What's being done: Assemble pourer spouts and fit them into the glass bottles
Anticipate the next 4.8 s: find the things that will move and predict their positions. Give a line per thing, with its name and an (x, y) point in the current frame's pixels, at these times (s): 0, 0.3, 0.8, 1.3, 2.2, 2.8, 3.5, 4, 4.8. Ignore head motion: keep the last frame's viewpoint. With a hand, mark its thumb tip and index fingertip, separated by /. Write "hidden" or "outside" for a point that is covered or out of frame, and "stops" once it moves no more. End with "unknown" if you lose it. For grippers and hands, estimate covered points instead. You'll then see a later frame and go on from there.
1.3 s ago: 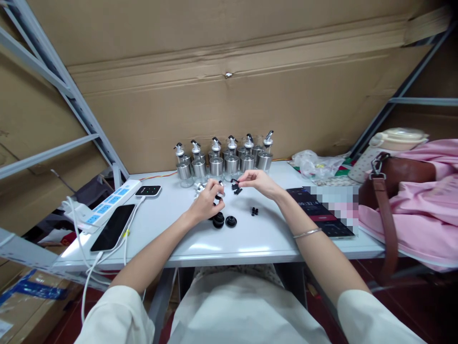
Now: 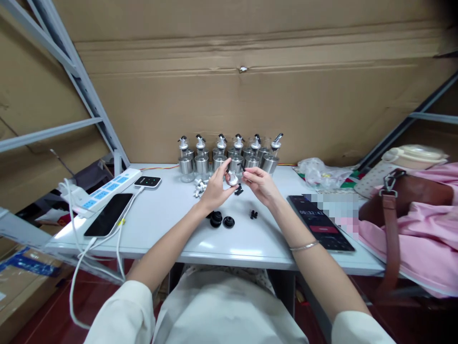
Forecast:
silver pourer spout with black stopper: (232, 179) (231, 184) (232, 182) (231, 182) (231, 184) (229, 184) (244, 172) (285, 114) (302, 87)
black spout lever: (241, 173) (235, 170) (233, 173) (234, 173) (234, 177) (234, 176) (263, 140) (282, 116) (299, 88)
left hand: (235, 183)/(231, 159) (238, 191)/(228, 163) (237, 193)/(228, 159) (235, 190)/(232, 164) (227, 192)/(232, 172) (228, 193)/(231, 173) (233, 188)/(231, 165) (231, 188)/(237, 178) (232, 192)/(238, 191)
right hand: (244, 174)/(247, 171) (239, 177)/(243, 175) (238, 179)/(241, 177) (237, 180)/(241, 177) (238, 181)/(230, 182) (234, 182)/(229, 183) (240, 155)/(241, 168) (272, 125)/(282, 122) (272, 143)/(271, 142)

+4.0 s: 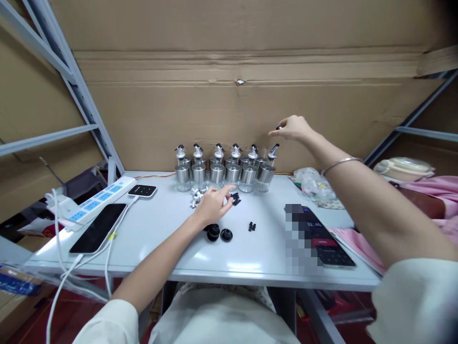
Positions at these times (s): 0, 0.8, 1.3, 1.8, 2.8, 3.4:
silver pourer spout with black stopper: (281, 126) (298, 101) (313, 79) (259, 174) (236, 184) (236, 185)
black spout lever: (278, 128) (294, 102) (310, 78) (256, 174) hidden (239, 180)
glass bottle with steel sleeve: (260, 167) (259, 167) (276, 115) (236, 203) (231, 211) (231, 212)
left hand: (229, 199)/(235, 189) (230, 204)/(236, 202) (229, 240)/(226, 241) (234, 213)/(221, 204) (242, 213)/(237, 204) (243, 214)/(239, 194)
right hand: (268, 136)/(278, 134) (268, 153)/(268, 152) (291, 86)/(299, 81) (241, 182)/(248, 181) (231, 161)/(236, 182) (227, 185)/(228, 188)

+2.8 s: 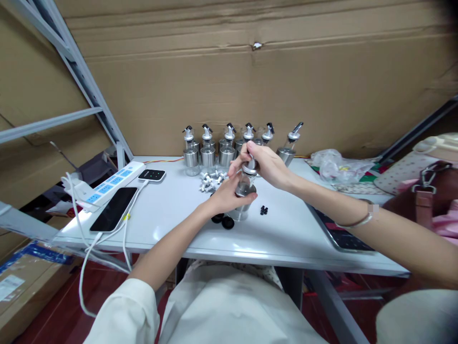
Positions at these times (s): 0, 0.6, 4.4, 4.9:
silver pourer spout with black stopper: (250, 164) (252, 167) (285, 122) (285, 122)
black spout lever: hidden (256, 160) (288, 116) (288, 116)
glass bottle with steel sleeve: (244, 193) (245, 195) (276, 146) (276, 146)
left hand: (255, 196)/(249, 187) (256, 197)/(251, 177) (122, 51)/(119, 58) (191, 97)/(188, 100)
right hand: (247, 138)/(251, 162) (241, 166)/(242, 169) unknown

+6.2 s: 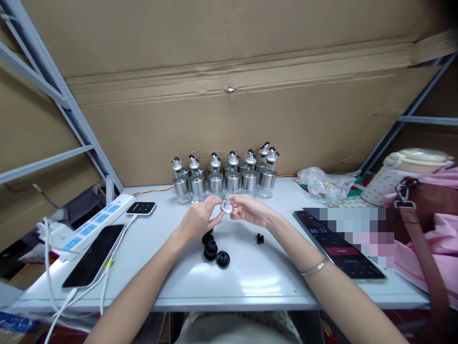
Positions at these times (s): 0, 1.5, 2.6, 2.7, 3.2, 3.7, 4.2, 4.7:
silver pourer spout body: (227, 206) (219, 196) (216, 198) (217, 198) (220, 200) (227, 203) (232, 207) (235, 205)
round black stopper: (210, 247) (211, 243) (220, 240) stops
small black spout plug: hidden hidden hidden hidden (257, 235) (238, 201) stops
left hand: (223, 211)/(223, 206) (221, 210)/(220, 200) (216, 210)/(217, 200) (217, 211)/(218, 201) (218, 213)/(220, 202) (224, 217)/(227, 207) (228, 221)/(232, 210) (232, 223)/(233, 212)
right hand: (229, 204)/(229, 203) (214, 247)/(212, 242) (224, 236)/(222, 235) (234, 235)/(231, 231) (260, 246)/(253, 241) (240, 203)/(236, 202) (239, 199)/(240, 202) (236, 195)/(230, 202)

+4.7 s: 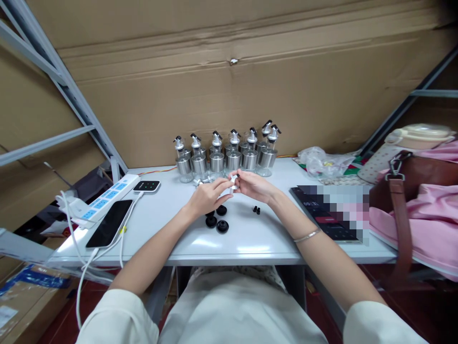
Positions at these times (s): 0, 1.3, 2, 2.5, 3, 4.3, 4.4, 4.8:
round black stopper: (221, 210) (223, 195) (230, 186) (230, 189) (226, 188) stops
left hand: (231, 195)/(233, 186) (223, 188)/(219, 193) (222, 186)/(223, 186) (224, 191)/(223, 190) (220, 191)/(219, 191) (221, 188)/(222, 183) (222, 190)/(225, 177) (221, 192)/(227, 179)
right hand: (235, 170)/(230, 177) (236, 166)/(234, 176) (242, 158)/(239, 169) (239, 162)/(237, 171) (240, 162)/(237, 171) (236, 166)/(234, 170) (236, 167)/(233, 171) (236, 170)/(231, 173)

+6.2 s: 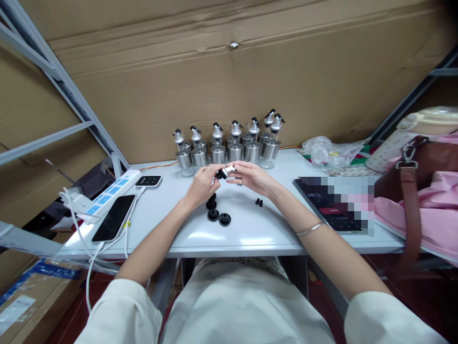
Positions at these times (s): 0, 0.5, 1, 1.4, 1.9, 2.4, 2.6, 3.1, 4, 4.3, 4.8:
silver pourer spout body: (228, 169) (224, 170) hidden hidden hidden hidden (225, 165) (224, 168) (225, 178) stops
round black stopper: (221, 175) (223, 176) (224, 179) (222, 182) (223, 184) (224, 183) (227, 172) (226, 177) (222, 184) stops
black spout lever: hidden hidden hidden hidden hidden hidden hidden hidden (244, 186) (234, 172) (229, 171)
left hand: (213, 180)/(226, 168) (219, 180)/(223, 167) (222, 185)/(218, 186) (220, 186)/(216, 189) (220, 188)/(213, 189) (222, 188)/(215, 190) (222, 180)/(222, 175) (227, 183)/(229, 172) (223, 186)/(229, 172) (228, 192)/(228, 164) (229, 191)/(226, 160)
right hand: (233, 167)/(230, 167) (225, 183)/(226, 174) (230, 185)/(226, 177) (229, 187)/(224, 180) (228, 189)/(228, 182) (229, 189)/(229, 181) (230, 178)/(233, 170) (231, 176)/(229, 173) (249, 185)/(248, 186) (235, 176)/(238, 175) (231, 177)/(237, 175)

